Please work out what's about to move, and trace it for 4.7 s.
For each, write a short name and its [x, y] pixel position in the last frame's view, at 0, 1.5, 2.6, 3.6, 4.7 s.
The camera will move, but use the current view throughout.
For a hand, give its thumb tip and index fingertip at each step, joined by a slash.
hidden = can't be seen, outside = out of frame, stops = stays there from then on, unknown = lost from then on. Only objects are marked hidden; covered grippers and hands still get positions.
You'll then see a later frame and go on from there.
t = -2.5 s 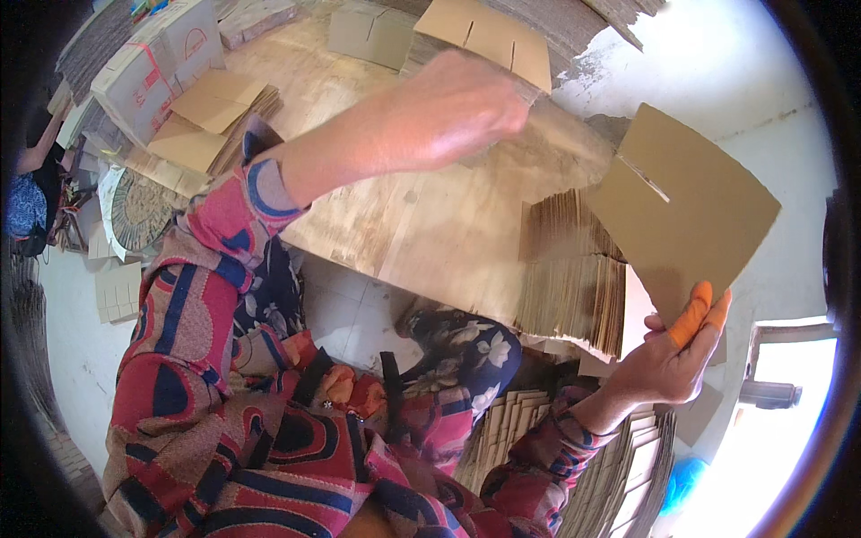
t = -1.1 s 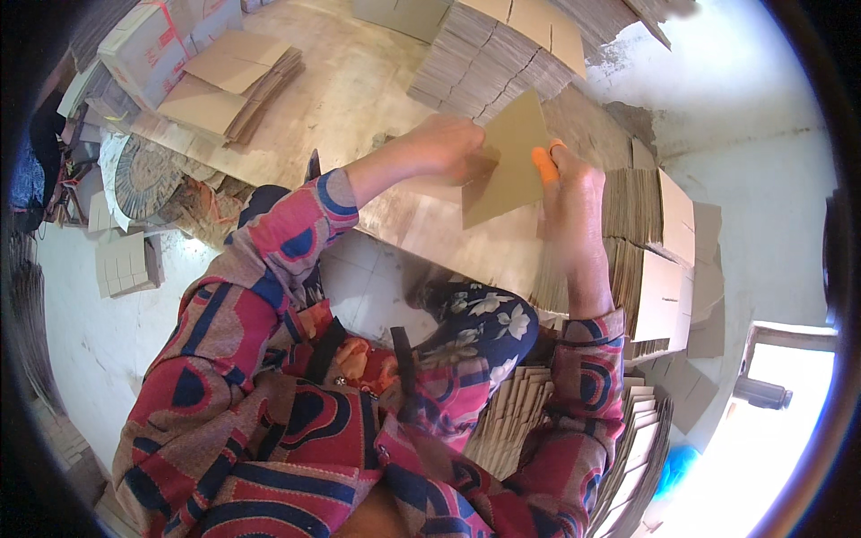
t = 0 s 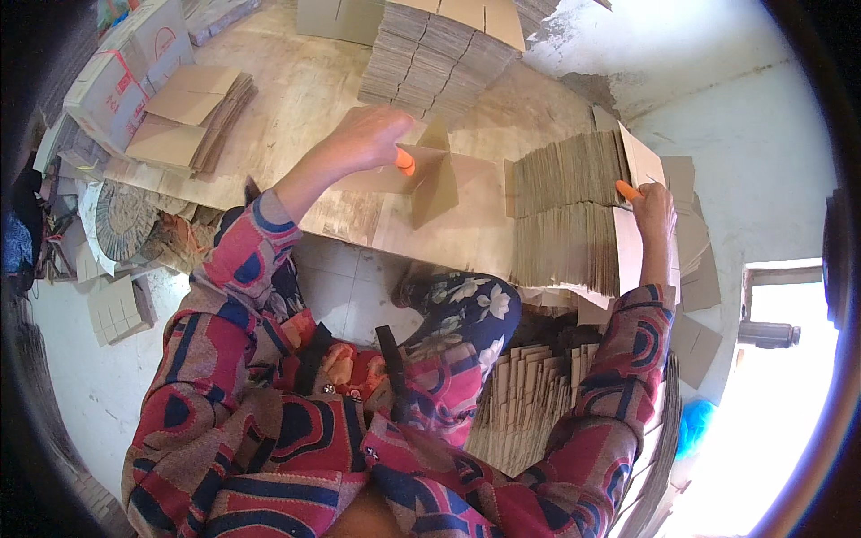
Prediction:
two-slot cardboard sheet: [420, 178] [371, 173] [366, 173] [393, 179] [199, 93]
single-slot cardboard sheet: [435, 182] [431, 201] [433, 205] [428, 216] [212, 85]
single-slot cardboard sheet: [643, 164] [430, 103] [398, 122] [382, 176] [174, 99]
left hand: [401, 161]/[400, 135] [365, 145]/[364, 146] [367, 148]/[367, 146] [399, 162]/[429, 145] [218, 117]/[217, 115]
right hand: [629, 187]/[639, 202] [533, 121]/[545, 84] [487, 132]/[500, 93] [438, 192]/[444, 183] [634, 186]/[648, 205]

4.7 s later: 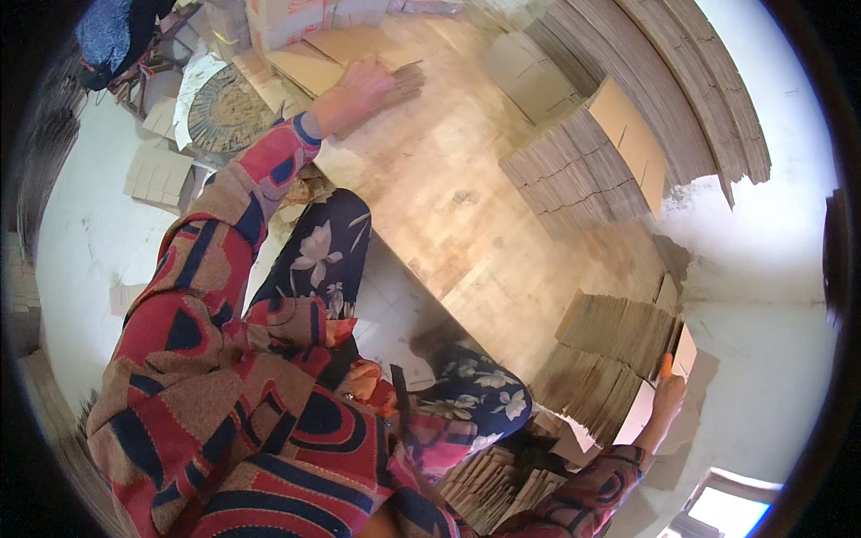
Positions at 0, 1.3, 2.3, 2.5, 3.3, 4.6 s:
two-slot cardboard sheet: [632, 137] [633, 151] [503, 255] [498, 256] [493, 252] [511, 263]
single-slot cardboard sheet: [683, 352] [659, 312] [647, 322] [632, 303] [575, 278] [585, 298]
left hand: [375, 92]/[375, 90] [615, 152]/[619, 152] [509, 233]/[509, 230] [510, 242]/[510, 237] [521, 250]/[520, 240] [528, 264]/[535, 254]
right hand: [665, 361]/[666, 381] [639, 365]/[659, 361] [670, 353]/[689, 334] [658, 329]/[677, 308] [594, 291]/[616, 265] [598, 300]/[607, 273]

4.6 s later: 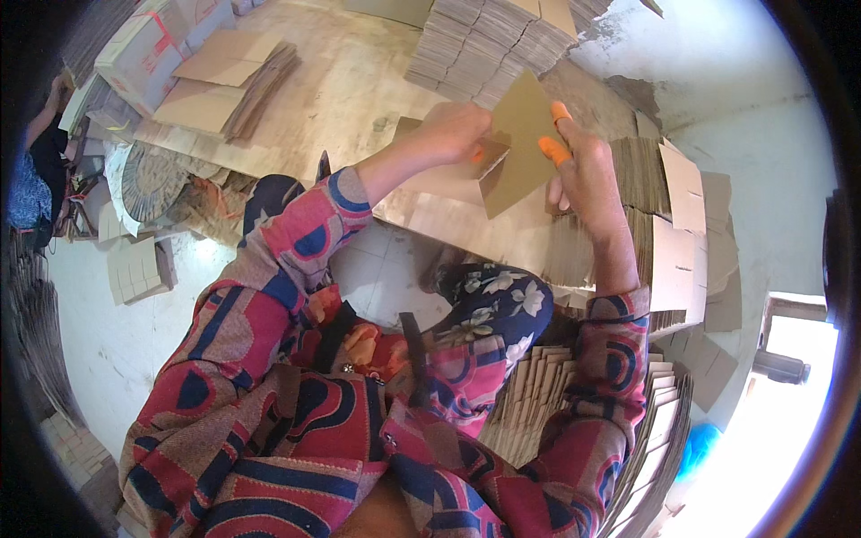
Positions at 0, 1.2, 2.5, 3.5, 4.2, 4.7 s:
two-slot cardboard sheet: [451, 159] [474, 185] [439, 176] [431, 172] [464, 164] [474, 187]
single-slot cardboard sheet: [519, 145] [500, 197] [499, 207] [500, 218] [511, 157] [497, 199]
single-slot cardboard sheet: [683, 188] [682, 184] [554, 117] [500, 142] [455, 183] [455, 202]
left hand: [474, 152]/[477, 140] [493, 177]/[521, 133] [436, 157]/[437, 147] [444, 155]/[442, 150] [453, 159]/[454, 154] [470, 164]/[505, 131]
right hand: [555, 151]/[551, 121] [663, 192]/[697, 188] [652, 155]/[656, 124] [573, 153]/[587, 157] [492, 189]/[496, 173] [501, 196]/[528, 190]

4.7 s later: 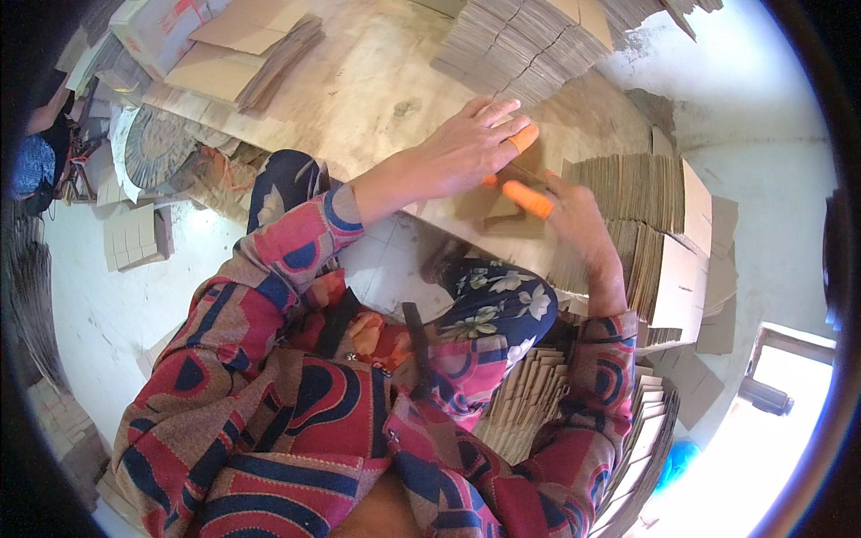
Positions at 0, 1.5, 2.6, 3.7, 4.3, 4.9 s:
two-slot cardboard sheet: [500, 186] [256, 31] [260, 23] stops
single-slot cardboard sheet: [518, 199] [281, 24] hidden hidden hidden hidden
single-slot cardboard sheet: [482, 199] [234, 34] hidden hidden hidden hidden
two-slot cardboard sheet: [579, 13] [579, 13] outside [487, 143] [472, 147] [465, 145]
single-slot cardboard sheet: [697, 208] [701, 204] [661, 151] [671, 174] [622, 145] [564, 137]
left hand: [495, 161]/[535, 132] [277, 63]/[275, 59] [534, 14]/[536, 8] [489, 126]/[488, 126] [492, 135]/[483, 133] [493, 133]/[493, 130]
right hand: [522, 197]/[548, 193] [686, 222]/[689, 234] [663, 237]/[687, 220] [696, 239]/[719, 211] [661, 198]/[674, 157] [589, 166]/[598, 135]

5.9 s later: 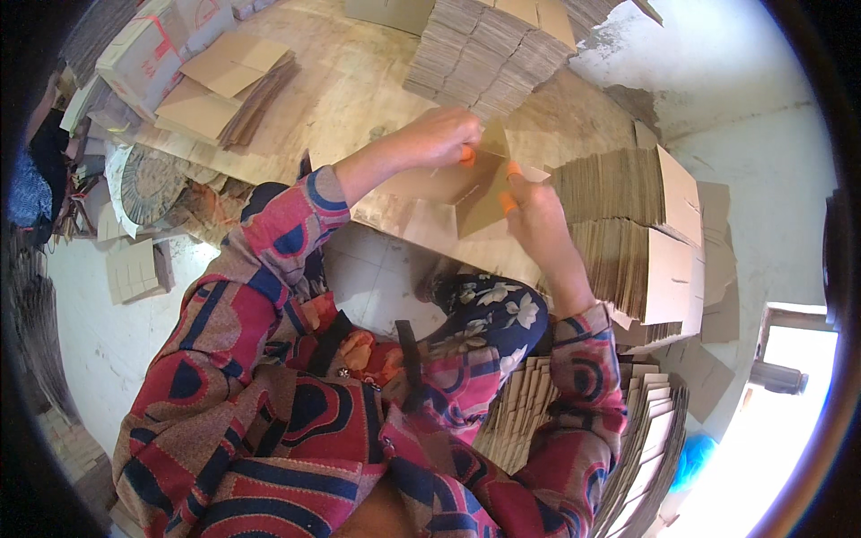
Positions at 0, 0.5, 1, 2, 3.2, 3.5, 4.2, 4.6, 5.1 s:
two-slot cardboard sheet: [451, 175] [465, 182] [466, 180] [418, 176] [453, 168] [414, 164] [204, 102] stops
single-slot cardboard sheet: [484, 188] [491, 195] [491, 197] [485, 213] [495, 175] [447, 170] [219, 105] hidden hidden
single-slot cardboard sheet: [679, 195] [677, 193] [700, 177] [512, 116] [434, 196] [407, 163] [182, 99] hidden hidden
left hand: [467, 155]/[463, 151] [468, 158]/[453, 154] [464, 170]/[458, 144] [424, 145]/[426, 145] [453, 152]/[465, 131] [415, 163]/[414, 161] [251, 92]/[237, 92] [389, 35]/[393, 44] [408, 56]/[417, 68]
right hand: [506, 200]/[511, 180] [654, 202]/[673, 212] [695, 196]/[703, 188] [589, 148]/[608, 107] [485, 190]/[520, 173] [471, 192]/[463, 172] [515, 146]/[527, 133] [549, 116]/[543, 114] [528, 125]/[520, 123]

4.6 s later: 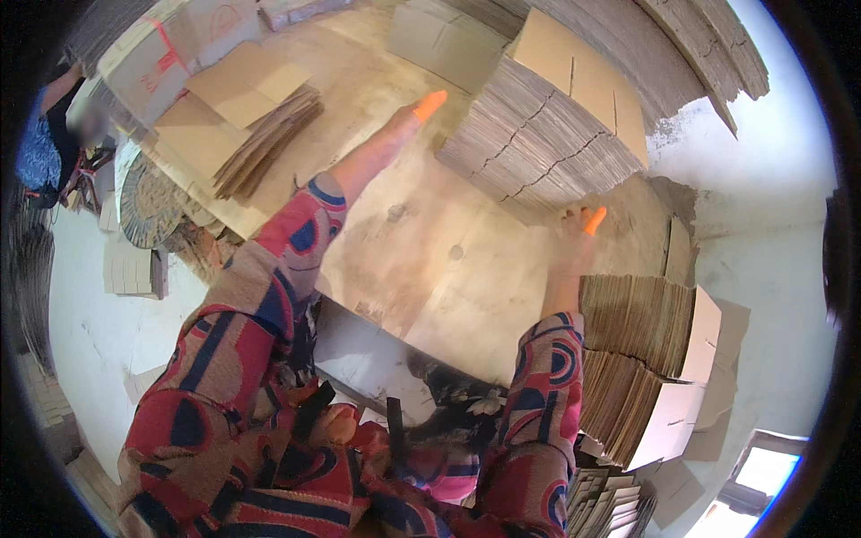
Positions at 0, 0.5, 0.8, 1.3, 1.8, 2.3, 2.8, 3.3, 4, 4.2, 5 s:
tall stack of two-slot cardboard sheets: [545, 124] [551, 146] [538, 150] [547, 171] stops
two-slot cardboard sheet: [585, 83] [593, 104] [584, 110] [603, 127] [603, 127] [586, 108] [633, 123] [517, 372] [455, 319] [456, 323] [454, 327]
single-slot cardboard sheet: hidden hidden hidden [662, 417] [666, 412] [703, 437] [687, 367] [676, 436] [595, 362] [595, 360] [535, 287]
left hand: [440, 92]/[443, 99] [457, 121]/[465, 132] [441, 136]/[448, 143] [389, 172]/[398, 175] [488, 229]/[489, 200] [562, 139]/[557, 129] [603, 141]/[619, 120] [486, 360]/[503, 351] [473, 306]/[469, 298] [472, 305]/[469, 297] [491, 310]/[485, 303]
right hand: [596, 219]/[590, 211] [571, 222]/[563, 217] [571, 235]/[558, 215] [540, 289]/[549, 276] [637, 417]/[647, 425] [679, 467]/[691, 459] [660, 451]/[679, 446] [656, 507]/[688, 512] [650, 407]/[689, 384] [652, 397]/[689, 370] [514, 342]/[555, 297]

